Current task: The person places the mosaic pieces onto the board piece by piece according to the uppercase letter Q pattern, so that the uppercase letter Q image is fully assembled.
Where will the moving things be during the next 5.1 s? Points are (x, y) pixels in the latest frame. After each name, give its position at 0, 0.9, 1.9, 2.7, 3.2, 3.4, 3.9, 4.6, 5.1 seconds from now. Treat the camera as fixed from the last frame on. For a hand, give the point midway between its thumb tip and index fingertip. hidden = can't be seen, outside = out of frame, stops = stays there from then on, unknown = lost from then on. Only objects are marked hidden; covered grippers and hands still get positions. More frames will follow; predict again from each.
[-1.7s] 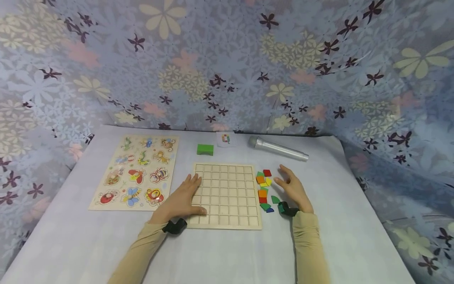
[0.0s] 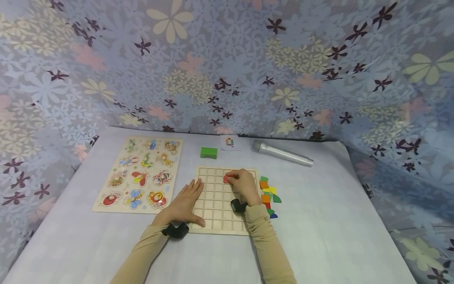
red square tile: (268, 205) (268, 205) (268, 205) (270, 198) (261, 196) (249, 192) (227, 205) stops
right hand: (233, 176) (277, 190) (272, 199) (276, 196) (268, 190) (255, 190) (233, 201) (268, 180) (270, 184)

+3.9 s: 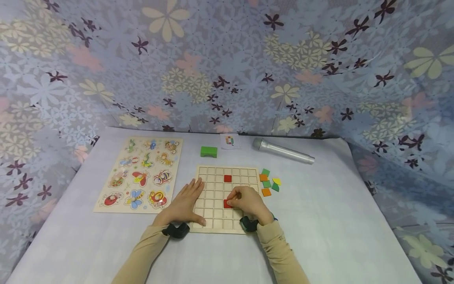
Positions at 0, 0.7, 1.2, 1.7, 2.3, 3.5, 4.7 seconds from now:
light green square tile: (267, 184) (265, 185) (265, 185) (264, 186) (241, 190) (237, 195) (237, 195)
right hand: (233, 200) (269, 178) (271, 182) (272, 183) (249, 186) (273, 170) (270, 173)

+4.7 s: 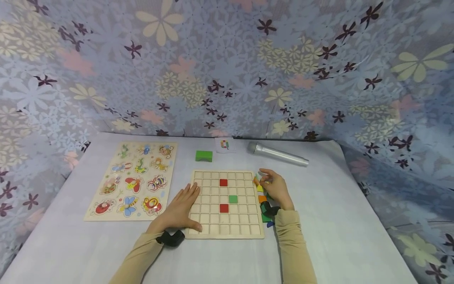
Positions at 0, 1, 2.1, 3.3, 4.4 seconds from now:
light green square tile: (262, 175) (252, 182) (233, 191) stops
orange square tile: (256, 181) (246, 190) (242, 191) (217, 195) (215, 199)
right hand: (266, 176) (260, 180) (248, 188) (223, 192) (276, 198)

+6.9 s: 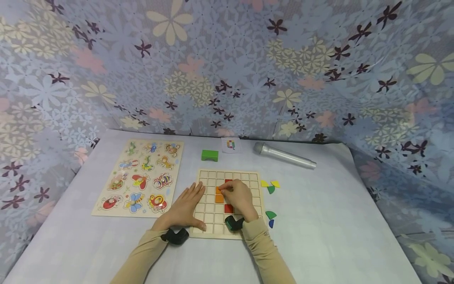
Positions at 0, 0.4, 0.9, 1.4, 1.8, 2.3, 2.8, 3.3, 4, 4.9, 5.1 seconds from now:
yellow quarter-circle tile: (275, 184) (275, 184) (275, 184) (275, 184) (268, 181) (265, 181) (265, 185) (262, 182) (242, 181) (237, 184) (237, 184)
right hand: (226, 189) (233, 183) (273, 174) (283, 181) (278, 181) (271, 180) (270, 184) (268, 180) (248, 178) (274, 184) (273, 187)

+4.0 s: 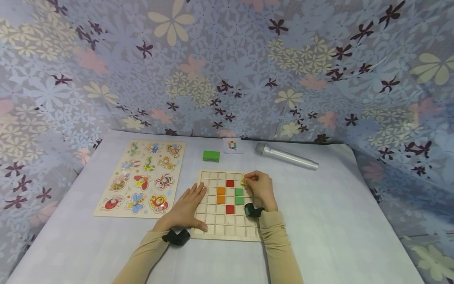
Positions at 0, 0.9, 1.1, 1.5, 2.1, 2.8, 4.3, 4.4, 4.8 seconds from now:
yellow quarter-circle tile: (267, 187) (267, 187) (267, 187) (269, 191) (243, 179) (222, 183) stops
right hand: (249, 179) (276, 185) (275, 187) (274, 189) (250, 177) (228, 179) (273, 197) (273, 197) (273, 192)

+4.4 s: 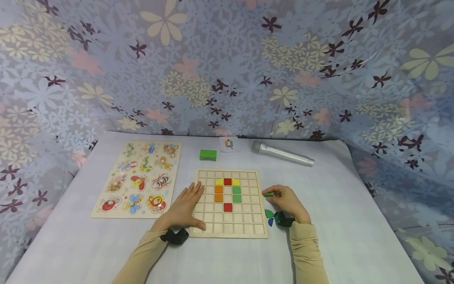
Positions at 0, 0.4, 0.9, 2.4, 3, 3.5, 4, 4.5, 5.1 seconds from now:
green quarter-circle tile: (268, 195) (273, 190) (248, 201) (237, 207) stops
green quarter-circle tile: (269, 214) (269, 214) (269, 214) (269, 214) (269, 214) (266, 186) (255, 186) (217, 205) (219, 206)
right hand: (271, 194) (270, 189) (253, 196) (260, 197) (273, 212) (269, 188) (260, 183) (225, 202) (224, 202)

